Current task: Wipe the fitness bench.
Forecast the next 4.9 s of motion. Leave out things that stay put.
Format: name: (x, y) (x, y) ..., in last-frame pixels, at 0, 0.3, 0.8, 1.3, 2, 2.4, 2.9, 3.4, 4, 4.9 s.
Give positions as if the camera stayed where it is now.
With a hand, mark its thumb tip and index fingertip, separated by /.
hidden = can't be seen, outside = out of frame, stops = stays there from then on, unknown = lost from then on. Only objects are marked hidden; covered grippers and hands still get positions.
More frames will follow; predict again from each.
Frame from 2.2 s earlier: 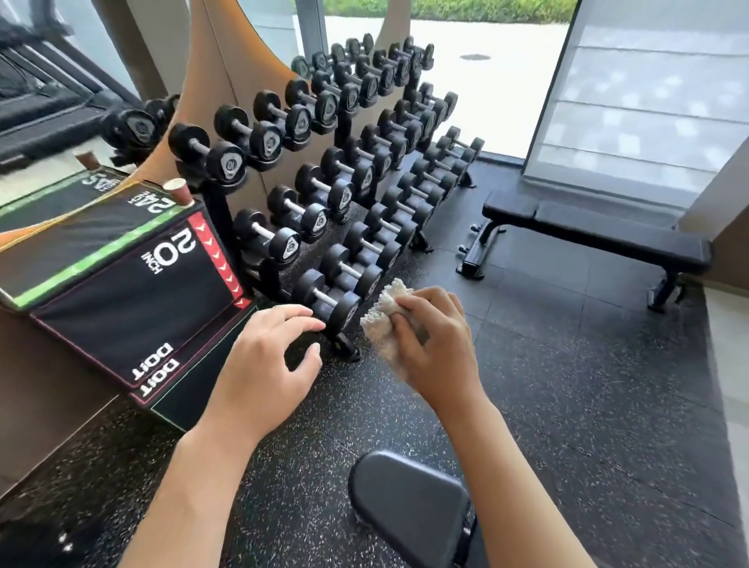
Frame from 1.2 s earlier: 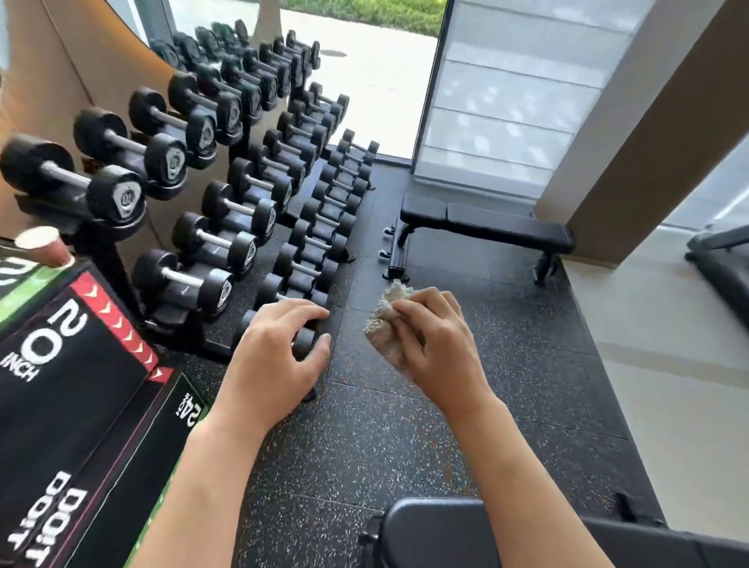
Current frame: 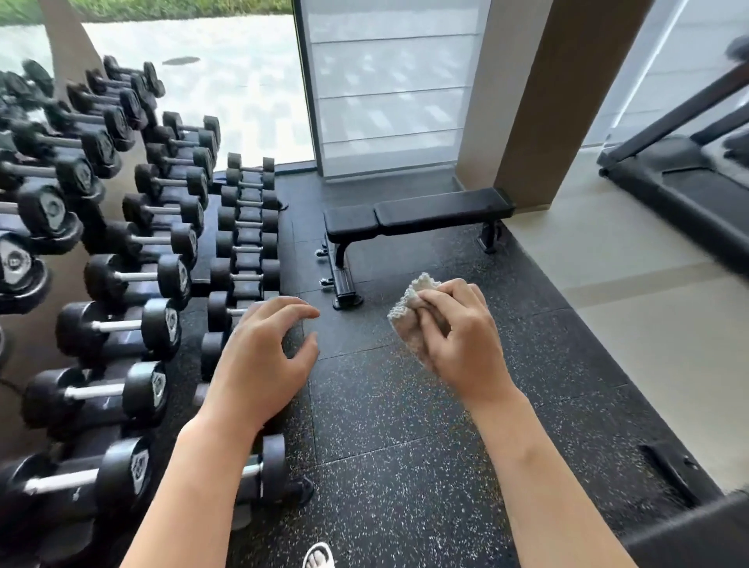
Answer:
small light gray cleaning cloth: (414, 317) (370, 279) (379, 244) (426, 184) (393, 139) (368, 118) (382, 102) (381, 103) (334, 117) (335, 183)
left hand: (310, 341)/(317, 319) (274, 284)/(281, 265) (315, 233)/(321, 221) (379, 175)/(386, 169) (353, 134)/(359, 128) (334, 115)/(339, 109) (354, 107)/(356, 102) (354, 112)/(354, 107) (316, 120)/(314, 119) (322, 182)/(318, 179)
right hand: (423, 310)/(420, 295) (377, 270)/(375, 260) (383, 233)/(383, 227) (430, 173)/(429, 168) (397, 130)/(398, 126) (371, 111)/(371, 107) (384, 101)/(384, 99) (383, 103)/(382, 102) (336, 115)/(336, 115) (335, 181)/(334, 179)

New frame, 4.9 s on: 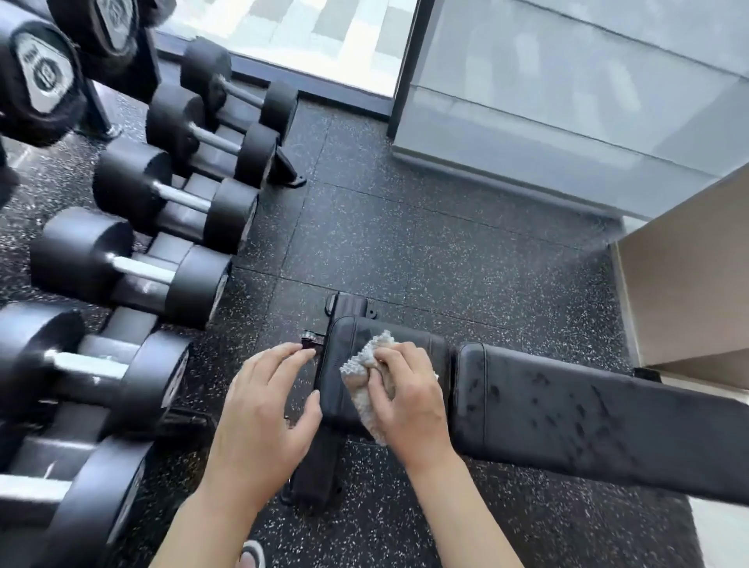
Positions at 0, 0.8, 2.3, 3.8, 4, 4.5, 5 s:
small light gray cleaning cloth: (372, 377) (340, 361) (369, 380) (405, 357) (373, 424) (401, 366) (396, 365)
left hand: (315, 396)/(312, 355) (321, 381)/(321, 352) (340, 383)/(342, 368) (357, 387)/(364, 378) stops
right hand: (376, 370)/(375, 355) (337, 353)/(339, 347) (368, 374)/(366, 368) (405, 349)/(404, 344) (371, 419)/(368, 414) (393, 373)/(400, 357) (390, 367)/(394, 355)

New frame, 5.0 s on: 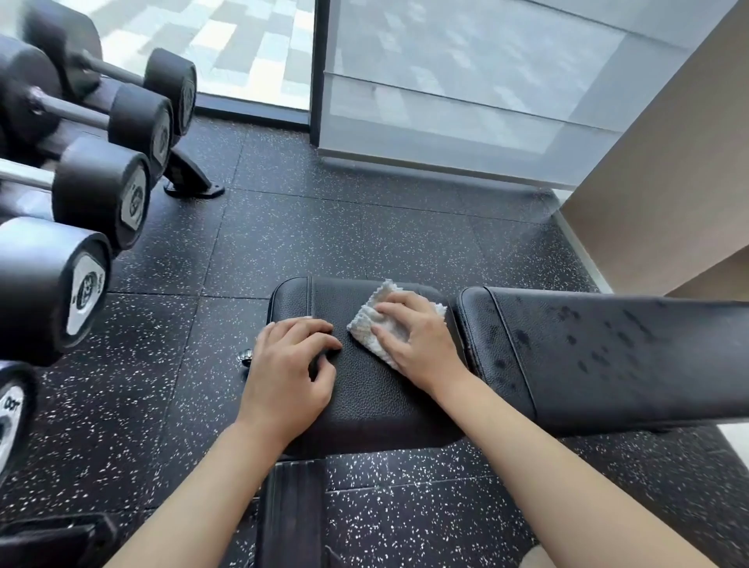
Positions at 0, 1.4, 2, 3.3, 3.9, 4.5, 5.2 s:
small light gray cleaning cloth: (384, 322) (390, 355) (383, 368) (416, 391) (447, 391) (390, 354) (386, 408)
left hand: (324, 361)/(338, 352) (322, 362)/(330, 362) (322, 362)/(330, 362) (323, 365)/(330, 363) (340, 366)/(352, 363) (324, 365)/(339, 363) (292, 356)/(303, 348)
right hand: (376, 326)/(377, 310) (370, 376)/(368, 350) (373, 378)/(369, 370) (409, 397)/(403, 382) (439, 397)/(433, 381) (382, 361)/(378, 345) (378, 432)/(372, 414)

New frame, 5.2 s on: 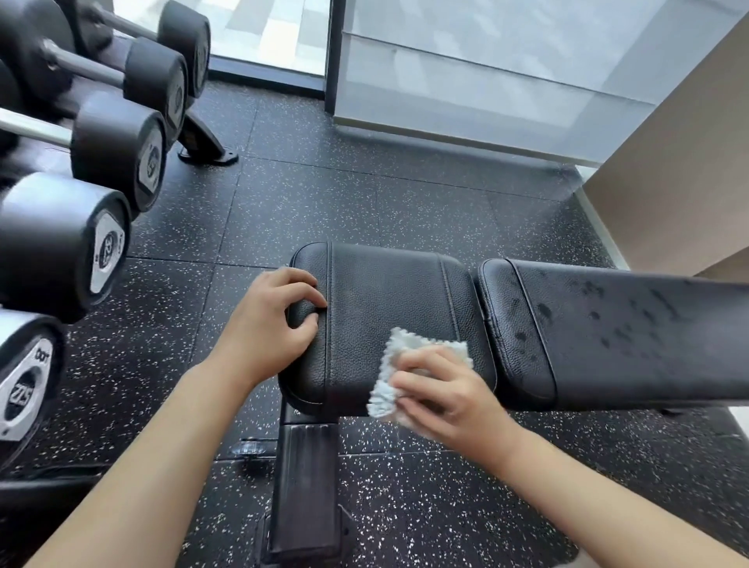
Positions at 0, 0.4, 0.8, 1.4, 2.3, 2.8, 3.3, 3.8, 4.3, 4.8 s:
small light gray cleaning cloth: (407, 372) (355, 354) (417, 304) (333, 366) (303, 383) (395, 347) (414, 275) (476, 357) (521, 314) (571, 372)
left hand: (314, 319)/(324, 311) (313, 318)/(324, 309) (314, 319)/(320, 308) (273, 339)/(271, 329) (264, 288)/(281, 282) (359, 291)/(373, 291) (373, 289)/(381, 287) (405, 315)/(411, 308) (488, 358)/(493, 344) (489, 357)/(493, 342)
right hand: (399, 395)/(392, 378) (340, 364)/(337, 355) (410, 302)/(409, 289) (324, 374)/(316, 363) (296, 384)/(293, 375) (390, 346)/(393, 332) (411, 272)/(410, 262) (474, 356)/(466, 343) (520, 311)/(512, 306) (566, 383)/(553, 374)

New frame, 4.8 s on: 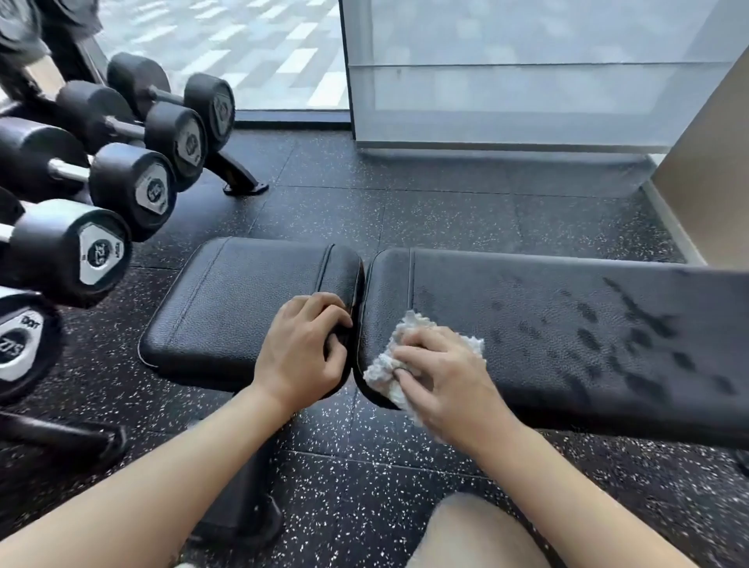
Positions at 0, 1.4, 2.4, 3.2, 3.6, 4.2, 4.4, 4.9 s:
small light gray cleaning cloth: (410, 361) (427, 320) (537, 311) (483, 300) (544, 295) (548, 310) (442, 370) (476, 276)
left hand: (332, 341)/(343, 327) (382, 308)/(389, 297) (407, 308)/(404, 298) (411, 309)/(413, 297) stops
right hand: (397, 371)/(389, 362) (419, 313)/(414, 309) (530, 306)/(530, 297) (477, 288)/(472, 285) (541, 280)/(539, 274) (543, 296)/(540, 290) (432, 366)/(425, 359) (471, 260)/(469, 256)

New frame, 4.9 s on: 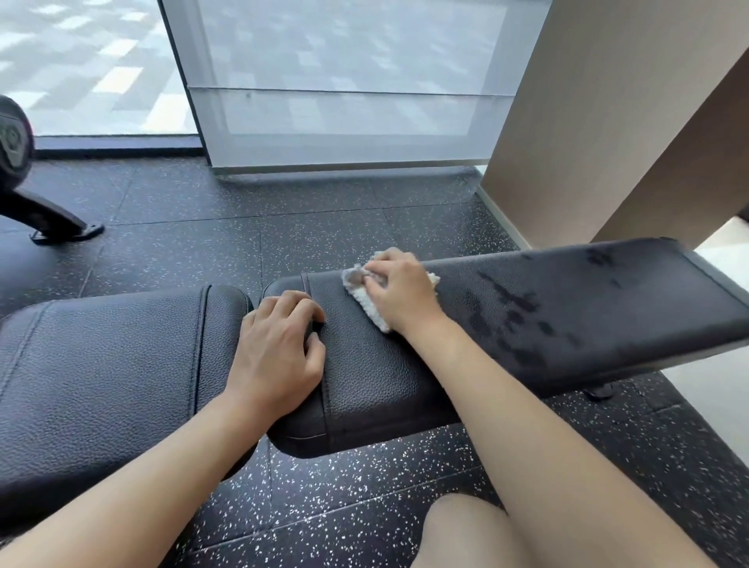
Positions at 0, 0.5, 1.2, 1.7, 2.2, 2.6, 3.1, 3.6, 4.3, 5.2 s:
small light gray cleaning cloth: (374, 290) (443, 303) (500, 291) (512, 302) (518, 358) (452, 373) (481, 337) (503, 292) (505, 283) (505, 358)
left hand: (315, 339)/(318, 325) (315, 339)/(318, 326) (405, 356)/(415, 340) (404, 352)/(409, 335) (403, 352)/(411, 334) (396, 351)/(410, 332) (396, 352)/(407, 335) (393, 324)/(405, 321) (390, 314)/(399, 319) (403, 321)/(417, 312)
right hand: (367, 275)/(364, 272) (438, 294)/(434, 286) (500, 279)/(495, 274) (509, 291)/(503, 284) (513, 350)/(508, 339) (433, 382)/(428, 371) (475, 328)/(468, 323) (504, 283)/(499, 276) (504, 272)/(498, 268) (495, 364)/(483, 358)

